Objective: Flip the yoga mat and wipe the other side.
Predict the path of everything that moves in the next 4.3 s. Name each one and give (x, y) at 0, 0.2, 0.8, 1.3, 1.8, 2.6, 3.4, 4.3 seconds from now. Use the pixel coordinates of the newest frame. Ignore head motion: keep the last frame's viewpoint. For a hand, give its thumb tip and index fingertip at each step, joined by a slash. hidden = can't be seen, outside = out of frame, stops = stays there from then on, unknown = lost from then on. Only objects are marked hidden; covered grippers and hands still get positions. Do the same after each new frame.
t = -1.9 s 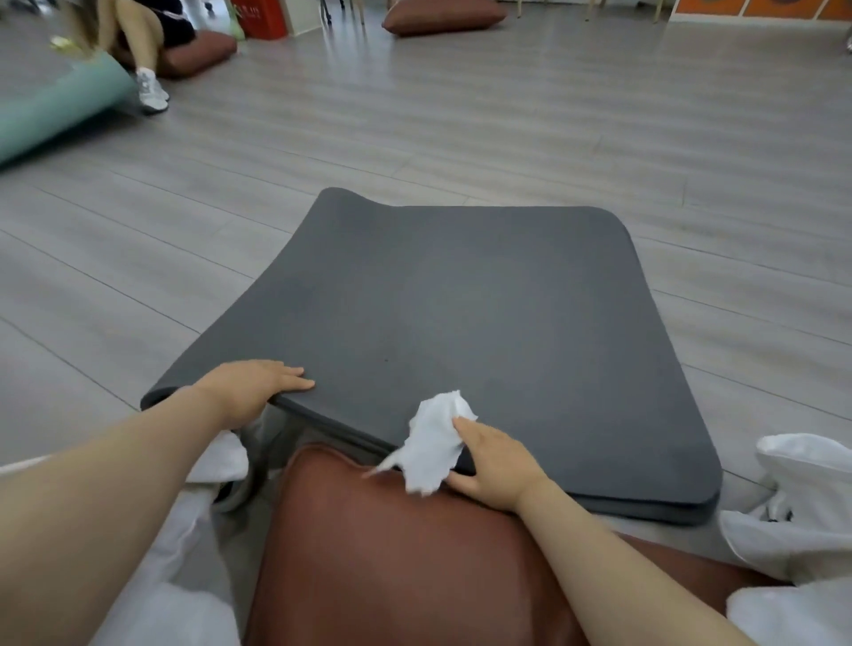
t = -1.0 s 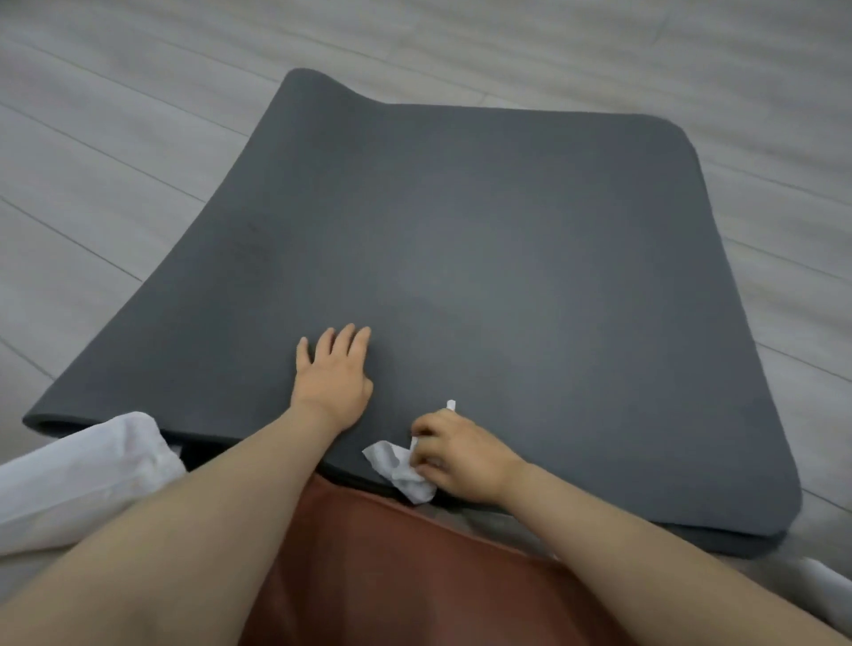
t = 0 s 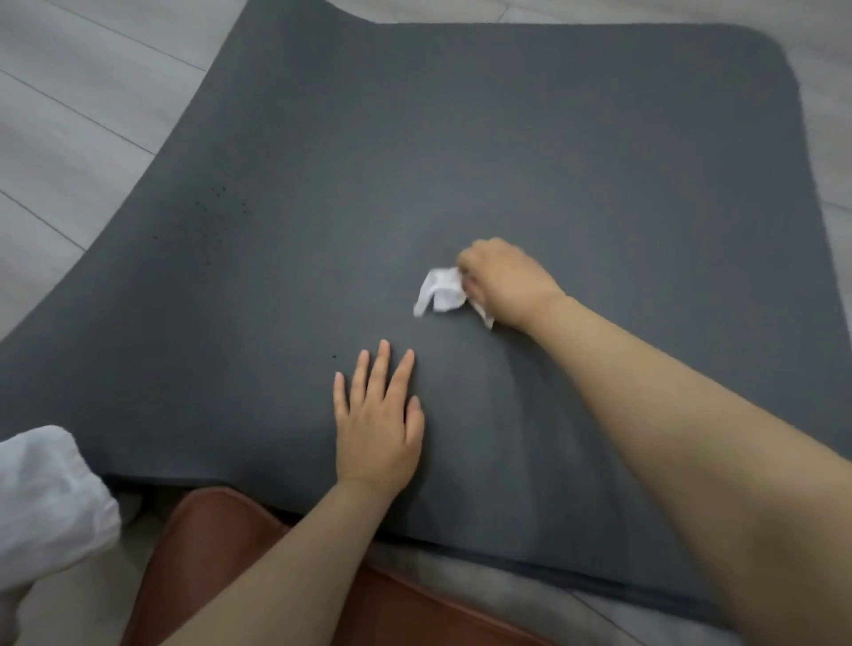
crumpled white wipe: (445, 292) (447, 270) (491, 337) (582, 238) (640, 205) (687, 285) (727, 206) (743, 222)
left hand: (412, 401)/(408, 361) (400, 395)/(399, 352) (440, 406)/(435, 361) (484, 426)/(489, 378) stops
right hand: (465, 275)/(466, 274) (477, 282)/(481, 273) (529, 343)/(528, 341) (611, 255)/(609, 252) (663, 226)/(666, 224) (736, 298)/(728, 295) (762, 227)/(759, 222) (777, 254)/(787, 236)

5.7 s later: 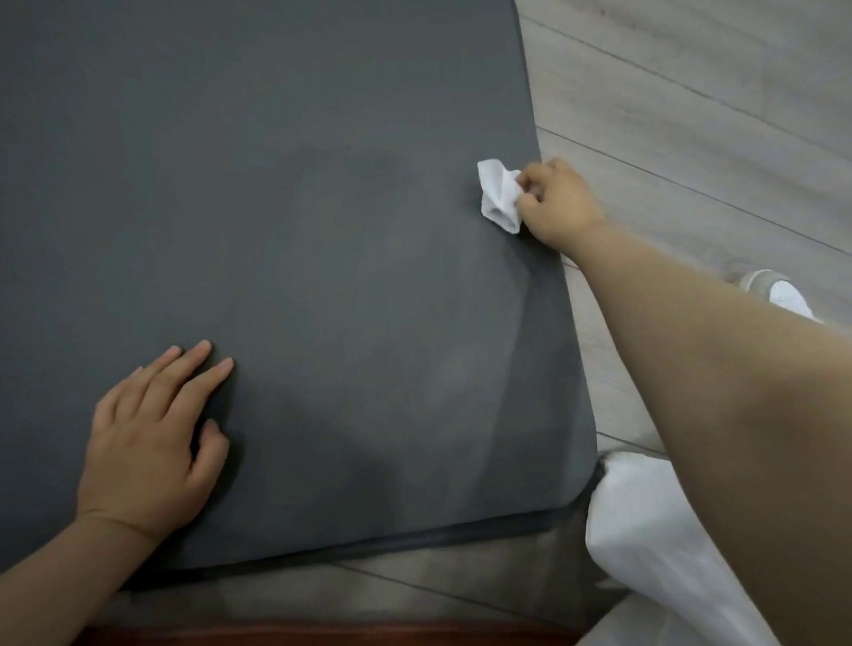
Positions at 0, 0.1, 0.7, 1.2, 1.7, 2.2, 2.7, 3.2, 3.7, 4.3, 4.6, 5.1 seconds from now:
crumpled white wipe: (501, 196) (508, 224) (546, 417) (305, 473) outside outside (220, 238) (217, 169) (455, 192) (157, 225) (481, 245) (320, 243)
left hand: (210, 420)/(220, 363) (210, 419)/(218, 364) (207, 437)/(218, 369) (118, 477)/(146, 418) outside outside/(45, 381) (35, 350)/(16, 313) (60, 389)/(12, 344) (53, 388)/(8, 344) (28, 397)/(7, 347) (32, 395)/(9, 348) (20, 404)/outside
right hand: (529, 195)/(521, 193) (516, 219)/(524, 230) (498, 435)/(519, 407) (332, 478)/(352, 520) outside outside/(19, 404) (254, 238)/(253, 231) (234, 190)/(236, 189) (462, 213)/(468, 204) (136, 235)/(135, 252) (474, 287)/(472, 269) (341, 274)/(332, 260)

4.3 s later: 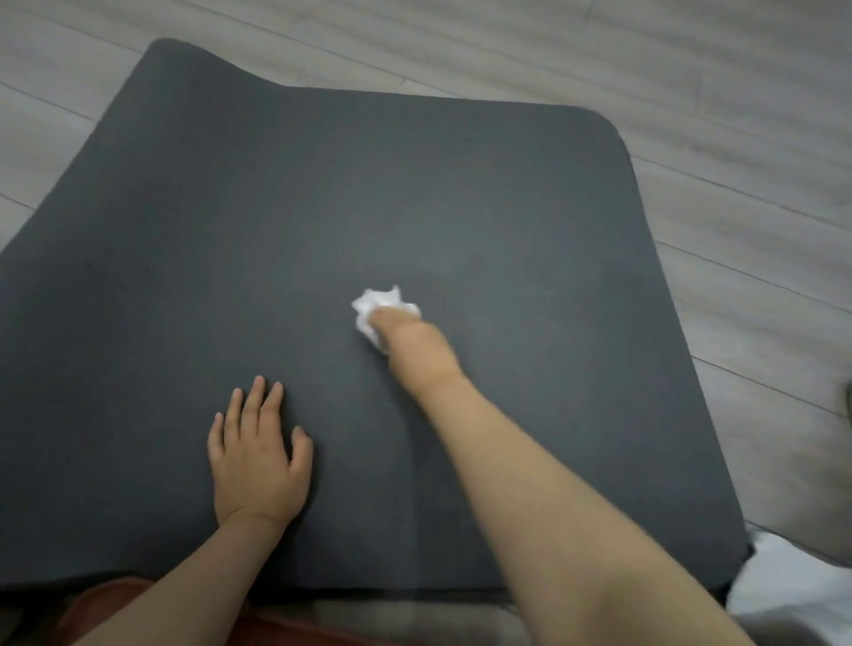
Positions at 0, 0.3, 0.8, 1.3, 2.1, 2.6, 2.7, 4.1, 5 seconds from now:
crumpled white wipe: (381, 310) (626, 338) (498, 330) (317, 363) (300, 394) (553, 379) (390, 395) (421, 442) (319, 525)
left hand: (295, 431)/(273, 392) (296, 429)/(273, 392) (296, 435)/(269, 387) (330, 496)/(278, 382) (328, 484)/(278, 379) (335, 492)/(277, 379) (332, 489)/(277, 381) (317, 571)/(282, 445) (312, 569)/(261, 452)
right hand: (365, 317)/(365, 329) (622, 372)/(615, 357) (516, 355)/(504, 343) (318, 375)/(312, 355) (292, 428)/(290, 401) (548, 391)/(548, 403) (401, 408)/(398, 418) (437, 477)/(431, 461) (350, 551)/(346, 518)

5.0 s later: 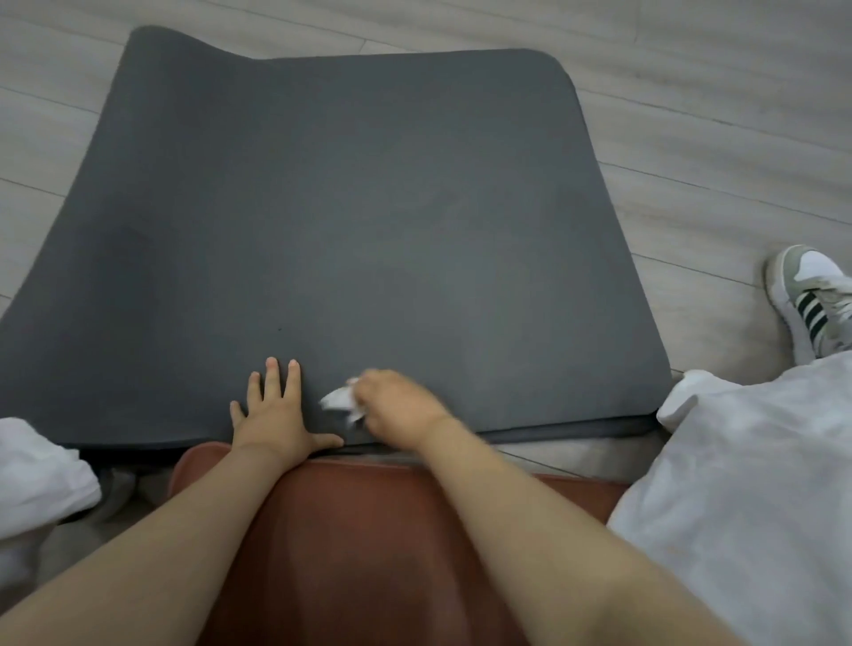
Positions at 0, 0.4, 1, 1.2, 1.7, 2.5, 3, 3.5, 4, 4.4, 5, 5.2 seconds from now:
dark gray yoga mat: (326, 220) (326, 220) (326, 220) (326, 220) (326, 220) (326, 220) (326, 220) (326, 220) (326, 220) (326, 220) (343, 225) (352, 226)
crumpled white wipe: (343, 400) (516, 349) (635, 358) (400, 387) (639, 363) (606, 359) (412, 418) (620, 379) (468, 392) (477, 358) (499, 345) (500, 332)
left hand: (342, 436)/(290, 357) (346, 438)/(291, 357) (347, 438)/(291, 357) (345, 437)/(290, 357) (347, 437)/(291, 357) (346, 438)/(289, 357) (345, 439)/(288, 358) (345, 439)/(287, 358) (334, 456)/(297, 363) (313, 439)/(334, 367) (276, 416)/(307, 358) (260, 418)/(286, 359)
right hand: (369, 414)/(363, 396) (523, 373)/(520, 364) (642, 386)/(641, 382) (421, 408)/(404, 406) (637, 376)/(640, 383) (603, 378)/(599, 382) (438, 421)/(431, 428) (617, 400)/(602, 399) (465, 428)/(445, 419) (480, 454)/(472, 378) (510, 407)/(488, 363) (517, 390)/(492, 344)

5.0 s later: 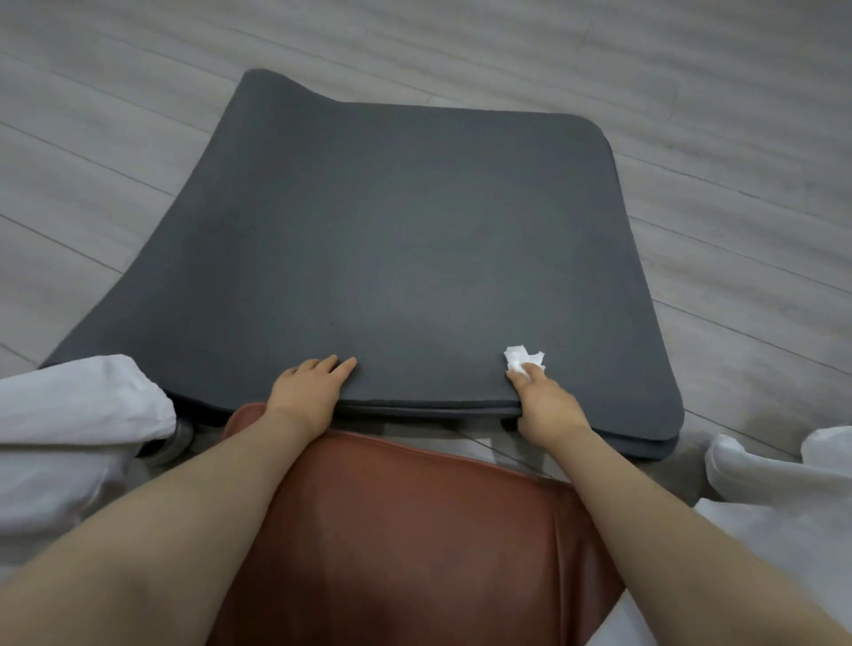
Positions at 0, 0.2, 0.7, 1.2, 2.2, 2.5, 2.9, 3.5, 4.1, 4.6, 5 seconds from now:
dark gray yoga mat: (397, 242) (405, 244) (411, 235) (411, 226) (356, 237) (357, 233) (364, 241) (367, 248) (395, 198) (329, 221) (335, 263)
crumpled white wipe: (523, 360) (526, 346) (547, 313) (533, 331) (574, 351) (621, 303) (585, 327) (607, 339) (578, 398) (524, 383) (488, 373)
left hand: (321, 394)/(354, 348) (309, 392)/(336, 346) (301, 380)/(309, 332) (234, 308)/(284, 272) (333, 344)/(353, 320) (319, 335)/(337, 328) (315, 397)/(286, 368) (335, 376)/(347, 353) (378, 247)/(409, 232) (158, 317)/(218, 295) (193, 355)/(224, 362)
right hand: (527, 416)/(512, 375) (536, 399)/(517, 357) (557, 374)/(536, 330) (542, 393)/(519, 325) (565, 422)/(561, 359) (635, 386)/(615, 317) (604, 369)/(584, 342) (647, 398)/(617, 373) (604, 473)/(574, 441) (340, 383)/(338, 364) (505, 433)/(495, 381)

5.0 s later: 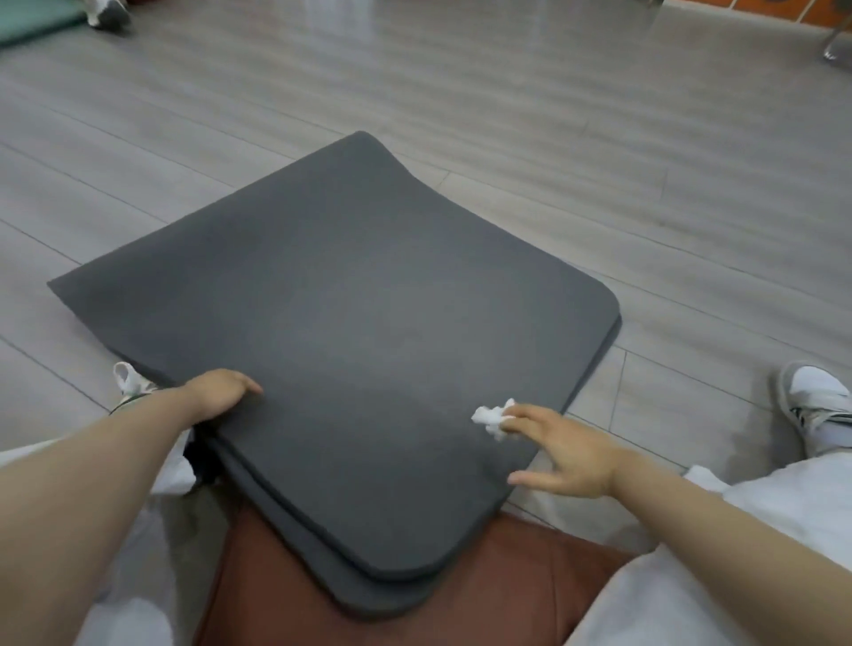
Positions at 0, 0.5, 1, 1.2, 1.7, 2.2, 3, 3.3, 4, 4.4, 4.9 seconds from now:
dark gray yoga mat: (357, 313) (351, 311) (366, 316) (366, 316) (377, 320) (440, 293) (538, 251) (535, 254) (515, 290) stops
crumpled white wipe: (494, 418) (569, 388) (580, 329) (579, 321) (585, 319) (659, 315) (475, 375) (485, 377) (474, 415) (452, 363) (415, 293)
left hand: (229, 389)/(254, 397) (420, 428)/(403, 397) (553, 453)/(528, 391) (542, 445)/(525, 390) (527, 450)/(526, 391) (493, 449)/(534, 420) (445, 342)/(412, 332) (453, 365)/(415, 333) (402, 422)/(381, 388) (390, 383)/(378, 379) (381, 373)/(349, 339)
right hand: (508, 473)/(500, 427) (582, 380)/(591, 361) (588, 325)/(594, 320) (588, 315)/(595, 313) (589, 314)/(597, 315) (664, 316)/(672, 301) (479, 388)/(482, 407) (494, 382)/(520, 351) (479, 423)/(478, 408) (462, 368)/(457, 359) (428, 300)/(415, 293)

